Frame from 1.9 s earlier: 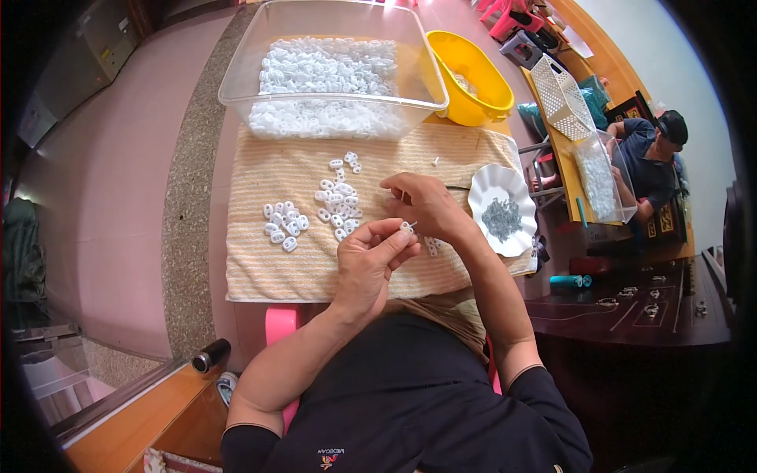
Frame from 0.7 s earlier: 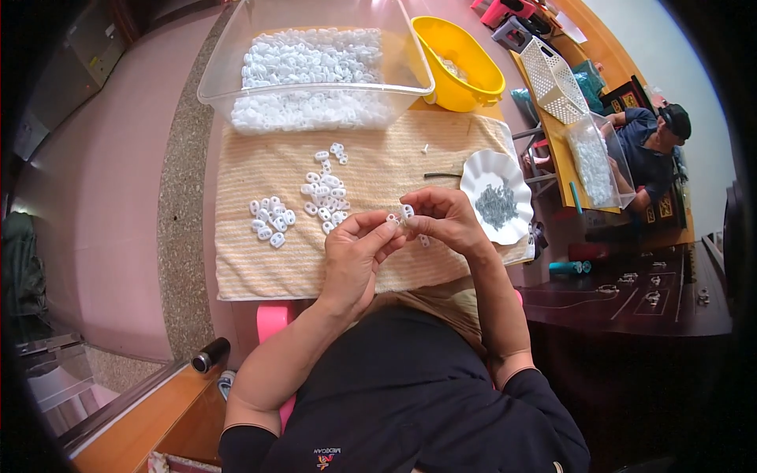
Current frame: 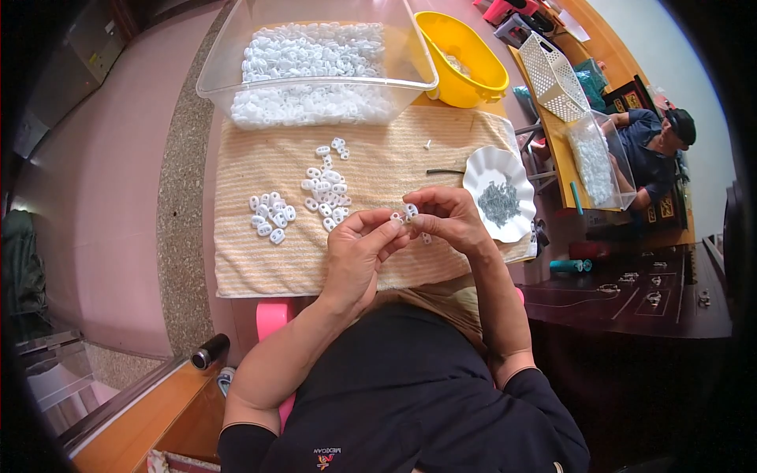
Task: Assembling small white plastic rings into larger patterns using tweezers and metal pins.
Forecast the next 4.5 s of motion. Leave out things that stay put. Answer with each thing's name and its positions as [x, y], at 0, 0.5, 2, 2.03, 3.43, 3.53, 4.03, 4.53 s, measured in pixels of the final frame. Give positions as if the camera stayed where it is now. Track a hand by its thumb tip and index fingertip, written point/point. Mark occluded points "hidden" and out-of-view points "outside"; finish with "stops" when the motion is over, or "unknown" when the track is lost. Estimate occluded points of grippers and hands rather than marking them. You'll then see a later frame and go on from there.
right hand: [415, 220]/[406, 201] [415, 222]/[405, 204] [413, 230]/[402, 213] [413, 230]/[402, 213] [418, 234]/[407, 216] [418, 235]/[407, 217] [416, 238]/[411, 221] [505, 83]/[509, 74]

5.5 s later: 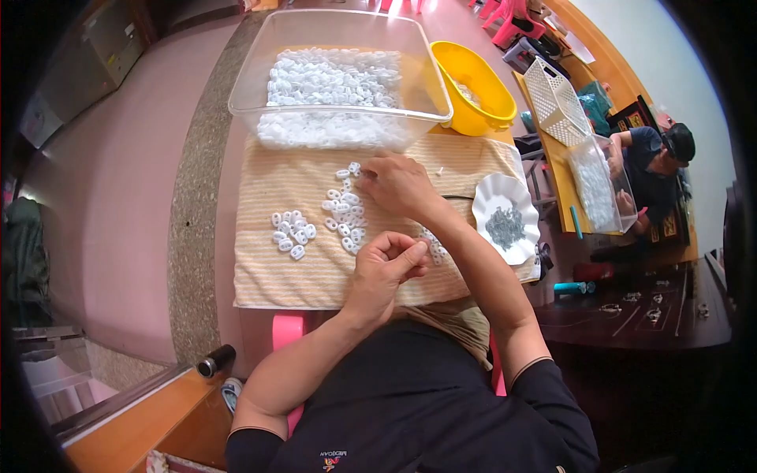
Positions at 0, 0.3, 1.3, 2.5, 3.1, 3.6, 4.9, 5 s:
small white plastic insert: hidden hidden [399, 226] [406, 230] [425, 252] stops
left hand: [419, 245]/[416, 244] [416, 244]/[413, 244] [393, 232]/[394, 231] [398, 235]/[398, 227] [418, 253]/[419, 246] [425, 262]/[426, 247] stops
right hand: [365, 181]/[370, 175] [371, 188]/[375, 186] [431, 379]/[420, 371] [427, 370]/[417, 373] [433, 258]/[433, 251] [468, 242]/[466, 236] [507, 208]/[503, 201] [506, 208]/[502, 201]

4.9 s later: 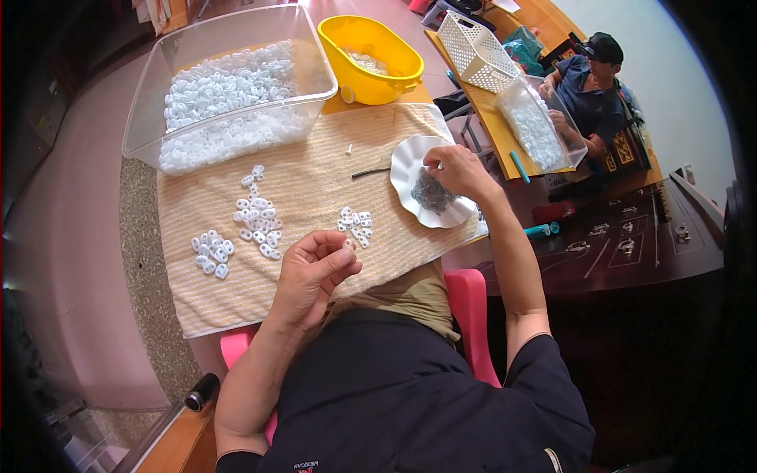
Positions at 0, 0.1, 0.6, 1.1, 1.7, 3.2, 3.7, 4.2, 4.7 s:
right hand: [436, 170]/[430, 163] [435, 170]/[429, 164] [432, 170]/[426, 161] [428, 169]/[421, 162] [424, 168]/[420, 165] [358, 237]/[352, 235] [359, 238]/[353, 238] [357, 239]/[352, 240] [354, 238]/[352, 246]

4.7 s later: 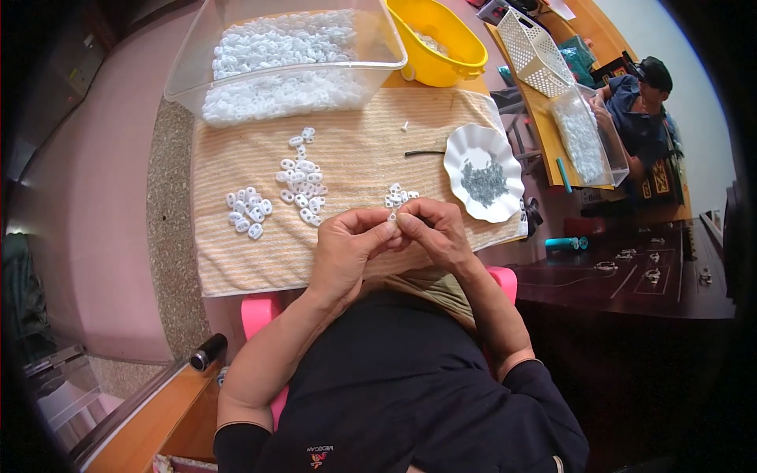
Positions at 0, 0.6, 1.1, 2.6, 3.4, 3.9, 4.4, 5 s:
white oval two-hole plastic shell: hidden hidden hidden [308, 133] [331, 155] [347, 156] [354, 162] [365, 173]
right hand: [401, 216]/[397, 224] [409, 216]/[399, 220] [404, 218]/[400, 223] [363, 161]/[357, 151] [334, 158]/[333, 150] [352, 164]/[346, 151] [361, 166]/[356, 155] [372, 177]/[365, 169]

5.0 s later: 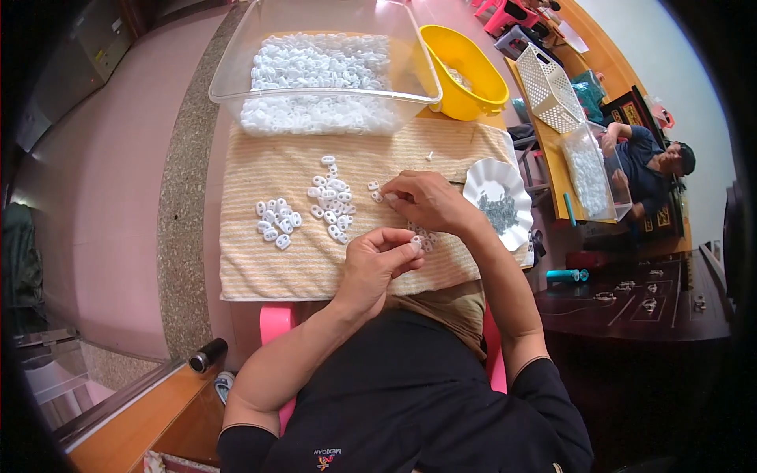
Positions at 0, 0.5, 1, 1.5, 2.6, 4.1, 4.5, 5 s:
white oval two-hole plastic shell: [390, 196] [423, 199] [424, 223] [427, 225] [421, 233] stops
right hand: [396, 201]/[389, 192] [421, 209]/[418, 192] [427, 232]/[419, 213] [428, 231]/[420, 220] [426, 241]/[417, 222] [426, 245]/[415, 228] stops

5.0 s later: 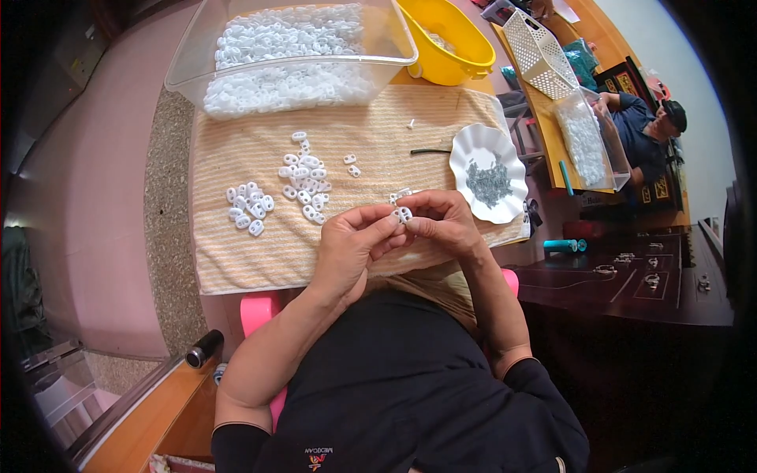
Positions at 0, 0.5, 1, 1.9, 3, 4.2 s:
white oval two-hole plastic shell: [406, 214] [409, 216] [412, 218] [412, 229] [418, 221] hidden
left hand: [391, 219]/[394, 210] [395, 220]/[399, 210] [400, 222]/[400, 216] [406, 229]/[400, 229] [403, 223]/[400, 228] [398, 214]/[399, 217]
right hand: [411, 223]/[398, 205] [416, 225]/[403, 206] [419, 227]/[405, 206] [418, 241]/[408, 218] [417, 229]/[416, 219] [492, 90]/[494, 80]

